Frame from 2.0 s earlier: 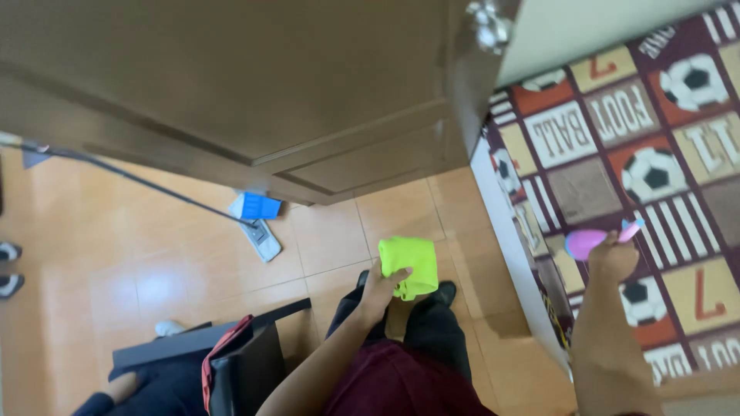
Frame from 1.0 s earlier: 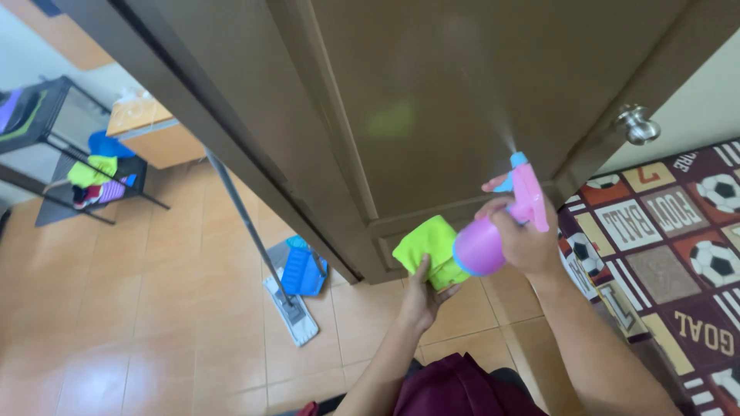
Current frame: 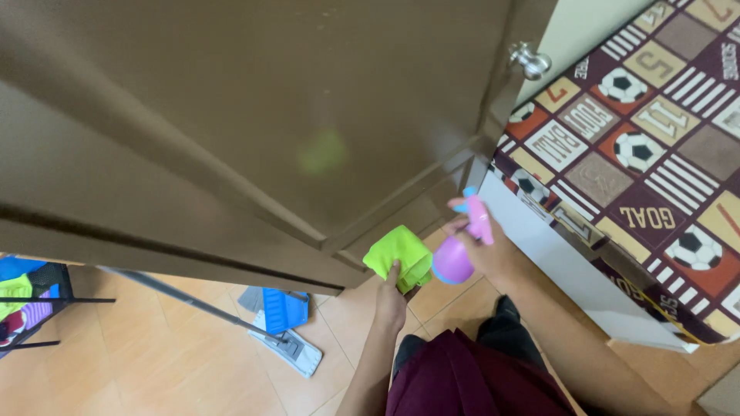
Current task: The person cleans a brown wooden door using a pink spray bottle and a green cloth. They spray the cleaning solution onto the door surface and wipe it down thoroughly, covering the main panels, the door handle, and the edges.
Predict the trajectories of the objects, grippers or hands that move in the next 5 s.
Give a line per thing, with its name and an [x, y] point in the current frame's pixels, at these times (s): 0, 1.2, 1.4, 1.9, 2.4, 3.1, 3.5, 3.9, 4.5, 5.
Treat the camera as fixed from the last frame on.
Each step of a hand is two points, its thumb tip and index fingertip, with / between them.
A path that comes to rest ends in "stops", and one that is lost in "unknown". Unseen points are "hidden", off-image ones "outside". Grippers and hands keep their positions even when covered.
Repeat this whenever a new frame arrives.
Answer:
pink spray bottle: [457, 255] [631, 215] stops
green cloth: [399, 257] [498, 198] [469, 151] [309, 12] outside outside [301, 134] outside [282, 185] [502, 58]
left hand: [397, 263]/[405, 258] [506, 209]/[488, 190] [432, 202]/[416, 168] [256, 171]/[224, 160] [265, 171]/[233, 162] [257, 175]/[221, 169] [240, 196]/[211, 193] [238, 195]/[198, 197] stops
right hand: [456, 236]/[455, 205] [519, 193]/[493, 191] [496, 139]/[475, 125] [277, 41]/outside outside outside [298, 143]/[303, 116] outside [283, 199]/[274, 181] [498, 58]/[516, 58]

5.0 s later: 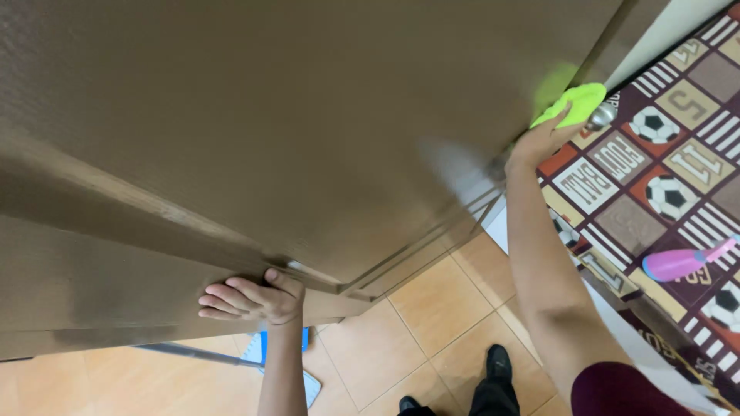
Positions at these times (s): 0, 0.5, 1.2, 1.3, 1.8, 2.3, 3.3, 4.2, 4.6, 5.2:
green cloth: [572, 105] [336, 272] [547, 153] [537, 160] [361, 274] [526, 174] [188, 311] [327, 313] [338, 395] [320, 409]
left hand: [269, 270]/[227, 278] [268, 277]/[228, 278] [274, 275]/[235, 282] [274, 276]/[236, 282] [265, 279]/[223, 285] [266, 281]/[224, 290] [209, 334]/[173, 324] [229, 292]/[202, 284] outside/[299, 369] [286, 404]/[290, 359]
right hand: [570, 106]/[587, 106] [318, 281]/[338, 272] [541, 154]/[550, 159] [530, 164]/[542, 169] [366, 269]/[381, 267] [522, 175]/[516, 169] [190, 302]/[184, 270] [331, 312]/[336, 293] [346, 383]/[324, 371] outside

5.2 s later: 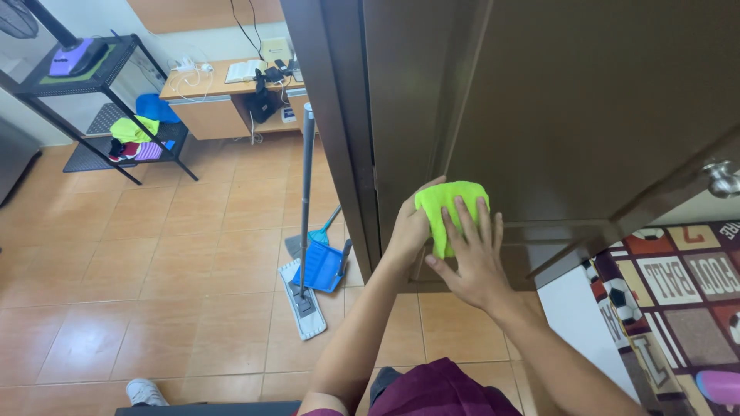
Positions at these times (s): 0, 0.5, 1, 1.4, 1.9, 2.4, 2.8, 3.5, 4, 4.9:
pink spray bottle: [721, 387] [721, 387] [721, 387] [721, 387] [721, 387] [721, 387] [717, 390] [499, 343] [417, 268] [463, 306]
green cloth: [453, 211] [447, 110] outside [444, 87] [440, 185] [624, 350] [616, 374] [464, 315] [378, 263] [384, 255]
left hand: [432, 200]/[444, 180] [415, 127]/[437, 105] [368, 52]/[353, 14] [369, 52]/[357, 14] [426, 184]/[411, 160] [624, 355]/[612, 347] [627, 381]/[608, 370] [457, 325]/[469, 316] [380, 268]/[388, 261] [388, 256]/[382, 245]
right hand: [429, 258]/[440, 210] [441, 129]/[469, 92] [387, 1]/outside unknown

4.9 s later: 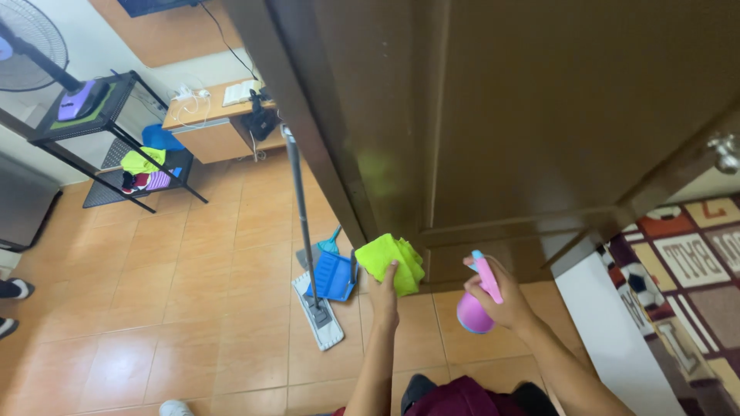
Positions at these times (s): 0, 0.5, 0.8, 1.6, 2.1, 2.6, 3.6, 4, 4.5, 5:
pink spray bottle: [478, 307] [708, 364] outside hidden hidden hidden hidden hidden hidden hidden
green cloth: [391, 262] [615, 296] [665, 314] [501, 239] outside [405, 200] outside [399, 134] [400, 212] [368, 39]
left hand: [395, 263]/[388, 252] [623, 302]/[616, 293] [669, 323]/[658, 314] [487, 239]/[498, 238] [306, 176]/[318, 164] [350, 155]/[328, 123] [315, 53]/[269, 0] [371, 177]/[360, 153] [372, 227]/[370, 212] [352, 117]/[331, 85]
right hand: [469, 284]/[470, 262] [734, 347]/outside outside [525, 237]/[513, 224] [299, 26]/outside [366, 216]/[375, 194] outside [360, 156]/[367, 141] [391, 216]/[402, 209] [332, 89]/[347, 51]

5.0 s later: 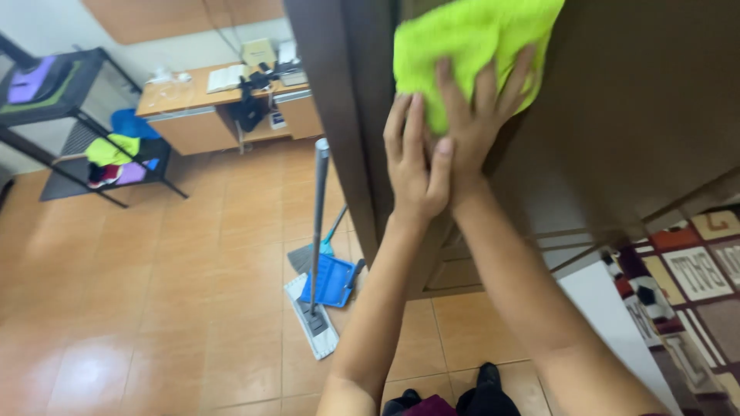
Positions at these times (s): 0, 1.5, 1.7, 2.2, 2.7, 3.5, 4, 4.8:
green cloth: [474, 52] [428, 229] [435, 230] [447, 207] [448, 247] [549, 224] [592, 236] [388, 258]
left hand: [444, 146]/[420, 107] [409, 259]/[405, 233] [406, 245]/[390, 220] [428, 160]/[396, 135] [397, 197]/[376, 183] [387, 189]/[352, 176] [380, 213]/[346, 207] [379, 281]/[366, 265]
right hand: [414, 108]/[444, 66] [399, 241]/[420, 233] [422, 236]/[443, 226] [399, 224]/[426, 207] [469, 232]/[461, 231] [577, 222]/[564, 209] [607, 230]/[604, 233] [409, 247]/[390, 246]

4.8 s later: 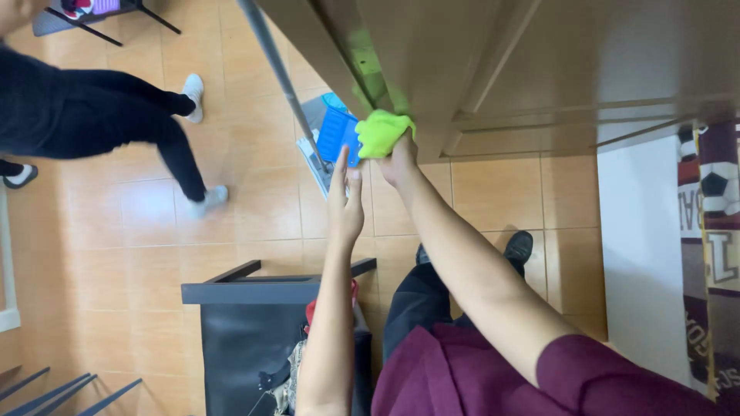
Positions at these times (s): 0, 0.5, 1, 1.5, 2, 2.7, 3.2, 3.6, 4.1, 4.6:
green cloth: [384, 132] [596, 222] outside outside outside outside outside outside hidden hidden
left hand: [356, 170]/[344, 147] [531, 212]/[576, 211] outside outside outside outside outside outside unknown
right hand: [412, 120]/[388, 116] [653, 229]/[614, 212] outside outside outside outside outside outside unknown

